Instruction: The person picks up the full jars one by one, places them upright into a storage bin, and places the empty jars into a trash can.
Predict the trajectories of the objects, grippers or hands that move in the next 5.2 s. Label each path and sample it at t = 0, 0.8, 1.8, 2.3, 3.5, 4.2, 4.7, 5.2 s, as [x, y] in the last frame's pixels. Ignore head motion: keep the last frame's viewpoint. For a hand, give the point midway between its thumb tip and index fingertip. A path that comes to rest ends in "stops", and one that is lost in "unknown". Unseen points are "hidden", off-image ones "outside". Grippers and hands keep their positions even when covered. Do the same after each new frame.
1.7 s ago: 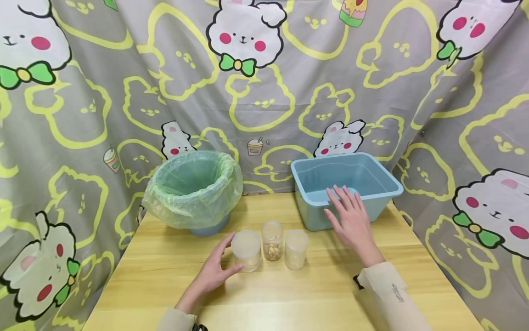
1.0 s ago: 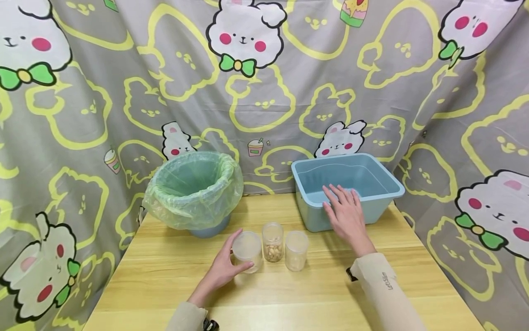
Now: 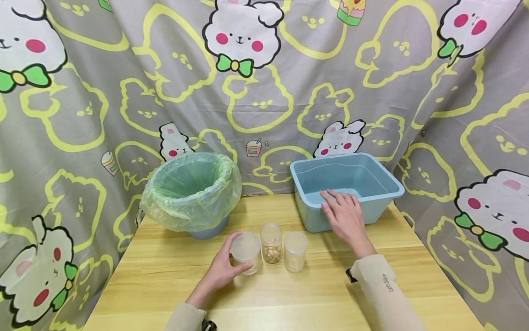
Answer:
wide empty clear plastic jar: [246, 253] [245, 248] [234, 205] [223, 177] [193, 158] [192, 169] [194, 173] [195, 175]
left hand: [247, 249] [245, 244] [234, 204] [222, 174] [188, 150] [188, 160] [192, 168] [193, 174]

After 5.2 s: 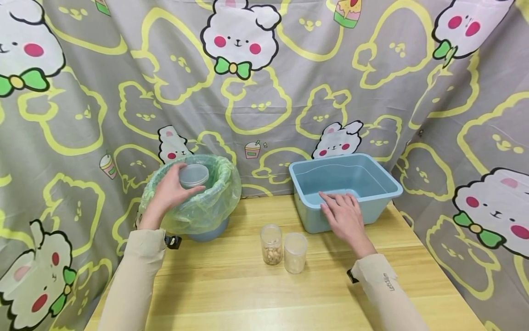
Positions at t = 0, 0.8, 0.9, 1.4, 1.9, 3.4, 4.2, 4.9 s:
left hand: [192, 176] [196, 179] [196, 179] [197, 182] [197, 179] [275, 213] [307, 243] [304, 247]

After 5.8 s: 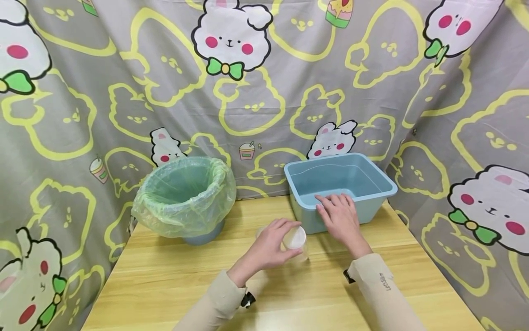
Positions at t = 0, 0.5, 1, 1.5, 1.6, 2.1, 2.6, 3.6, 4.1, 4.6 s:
slim empty clear plastic jar: [296, 245] [294, 241] [285, 227] [275, 211] [272, 207] [250, 190] [225, 176] [184, 168] [174, 171] [173, 174]
left hand: [303, 239] [300, 235] [290, 222] [278, 204] [275, 201] [251, 184] [221, 170] [175, 160] [166, 163] [165, 166]

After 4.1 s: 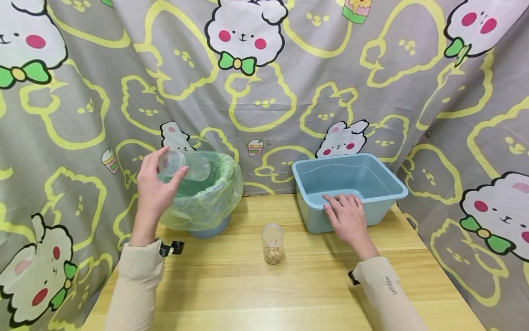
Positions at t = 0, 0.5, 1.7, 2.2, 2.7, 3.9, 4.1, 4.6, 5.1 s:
slim empty clear plastic jar: [184, 165] [183, 168] [185, 180] [187, 182] [187, 184] [212, 181] stops
left hand: [176, 157] [175, 161] [186, 174] [187, 177] [188, 180] [187, 179] [189, 179] [209, 186] [247, 213]

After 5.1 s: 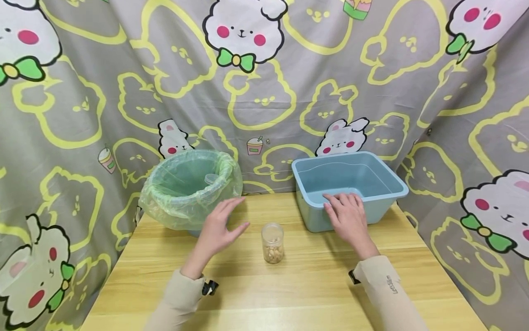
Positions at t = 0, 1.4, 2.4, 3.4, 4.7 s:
clear jar of nuts: [273, 243] [273, 243] [273, 242] [276, 247] [279, 209]
blue plastic storage bin: [349, 189] [348, 190] [342, 194] [330, 195] [330, 196]
left hand: [247, 212] [278, 236] [277, 236] [281, 240] [282, 202]
right hand: [326, 200] [324, 201] [346, 198] [331, 203] [332, 203]

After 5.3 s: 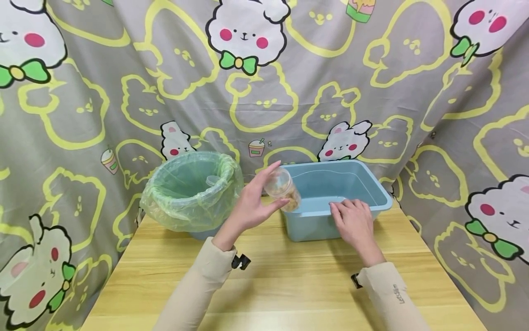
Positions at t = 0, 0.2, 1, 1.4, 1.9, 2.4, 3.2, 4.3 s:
clear jar of nuts: [283, 189] [286, 189] [291, 193] [295, 196] [297, 200] [297, 200] [301, 196] [300, 201]
left hand: [285, 182] [288, 181] [295, 186] [300, 193] [306, 199] [305, 201] [308, 192] [303, 202]

